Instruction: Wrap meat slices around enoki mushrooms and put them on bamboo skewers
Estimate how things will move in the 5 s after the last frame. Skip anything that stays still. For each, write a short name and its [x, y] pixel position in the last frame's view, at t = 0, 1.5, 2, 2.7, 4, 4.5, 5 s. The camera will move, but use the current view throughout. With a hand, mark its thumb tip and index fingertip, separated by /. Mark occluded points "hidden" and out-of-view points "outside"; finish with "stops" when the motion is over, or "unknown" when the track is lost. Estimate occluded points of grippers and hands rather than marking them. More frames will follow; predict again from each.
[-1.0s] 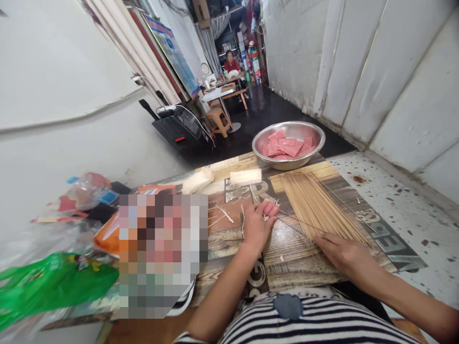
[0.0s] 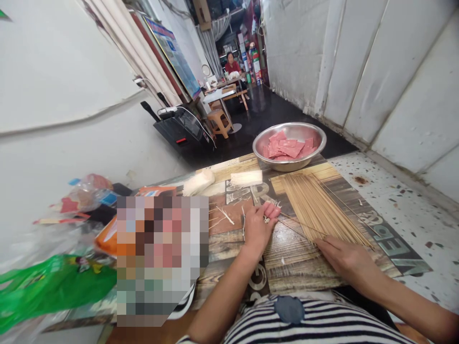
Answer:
skewered meat and enoki rolls: [271, 210] [271, 213] [271, 212] [272, 213] [274, 211] [240, 212] [193, 214]
bamboo skewer: [305, 226] [292, 222] [289, 219] [292, 220] [291, 218] [256, 213] [214, 208]
left hand: [274, 220]/[270, 212] [274, 220]/[275, 211] [275, 219]/[276, 210] [278, 220]/[272, 206] [254, 205]/[256, 197] [258, 242]/[261, 233] [264, 239]/[265, 236]
right hand: [325, 248]/[315, 245] [306, 236]/[300, 239] [299, 231]/[294, 234] [303, 223]/[307, 228] [296, 229]/[302, 226] unknown

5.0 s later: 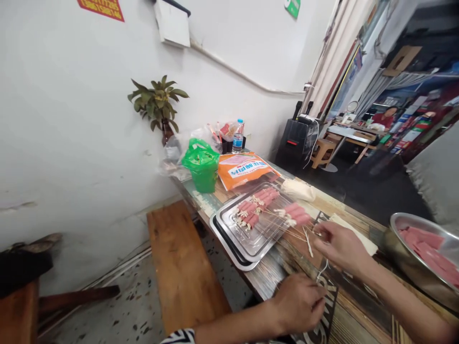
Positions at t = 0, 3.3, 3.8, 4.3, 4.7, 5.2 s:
skewered meat and enoki rolls: [296, 214] [250, 221] stops
pink meat slice: hidden [414, 245] [400, 266] [351, 303] stops
large enoki mushroom bunch: [356, 235] [356, 235] [356, 235] [356, 235] [341, 233] [336, 235]
right hand: [313, 233]/[312, 234] [415, 254]/[422, 262] [405, 262]/[394, 259] [371, 291]/[361, 288] [360, 243]/[355, 241] [347, 248]/[346, 246]

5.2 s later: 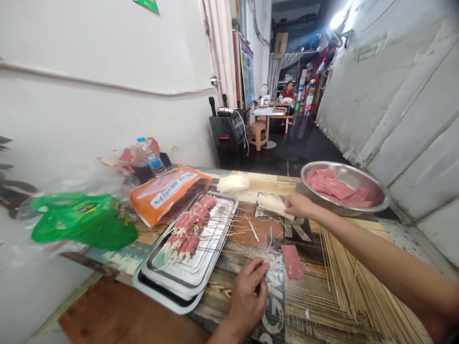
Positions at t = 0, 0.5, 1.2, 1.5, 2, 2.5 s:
right hand: [288, 210]/[288, 208] [289, 221]/[290, 223] [290, 209]/[288, 213] [288, 205]/[286, 209] [287, 220]/[287, 222] [291, 212]/[291, 215]

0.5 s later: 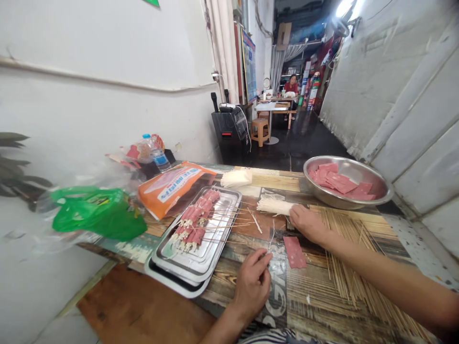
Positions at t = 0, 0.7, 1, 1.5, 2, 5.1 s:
right hand: [292, 215]/[292, 217] [292, 204]/[291, 208] [290, 199]/[289, 203] [290, 214]/[289, 216] [293, 206]/[294, 209] [291, 240]/[288, 244]

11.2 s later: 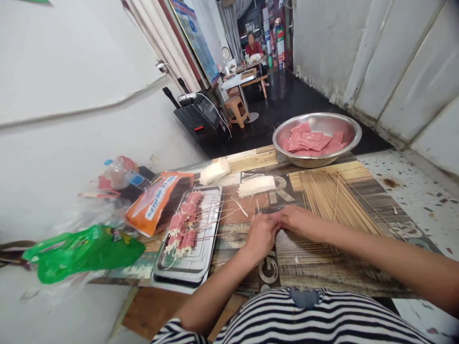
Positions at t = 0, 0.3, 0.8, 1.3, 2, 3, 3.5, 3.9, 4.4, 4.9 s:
pink meat slice: [277, 219] [277, 221] [274, 219] [273, 217] [276, 214] [278, 211] stops
left hand: [279, 224]/[280, 228] [280, 223]/[282, 218] [276, 225]/[279, 224] [276, 222]/[277, 220] [277, 218]/[279, 217] [278, 212]/[279, 213] stops
right hand: [278, 225]/[280, 227] [279, 224]/[284, 227] [281, 223]/[282, 222] [275, 222]/[280, 223] [274, 215]/[281, 220] [304, 197]/[311, 198] [308, 197]/[312, 200] [307, 196]/[310, 195] [302, 198]/[305, 193] [308, 208]/[304, 207]

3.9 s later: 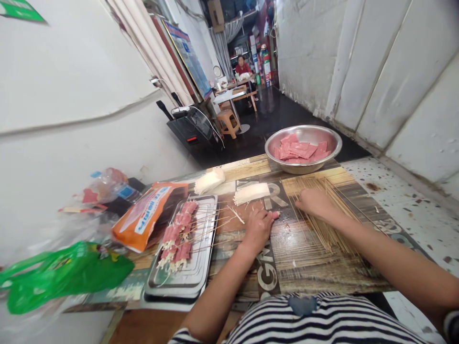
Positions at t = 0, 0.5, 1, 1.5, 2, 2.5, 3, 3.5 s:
bamboo skewer: hidden [296, 208] [299, 201] [291, 235] [290, 232] [287, 230] [281, 224] [280, 221]
right hand: [300, 201]/[303, 200] [295, 203]/[297, 199] [302, 212]/[298, 211] [305, 247]/[299, 244] [303, 246]/[297, 243] [299, 243]/[296, 245] [291, 231]/[289, 235] [291, 224]/[285, 228]

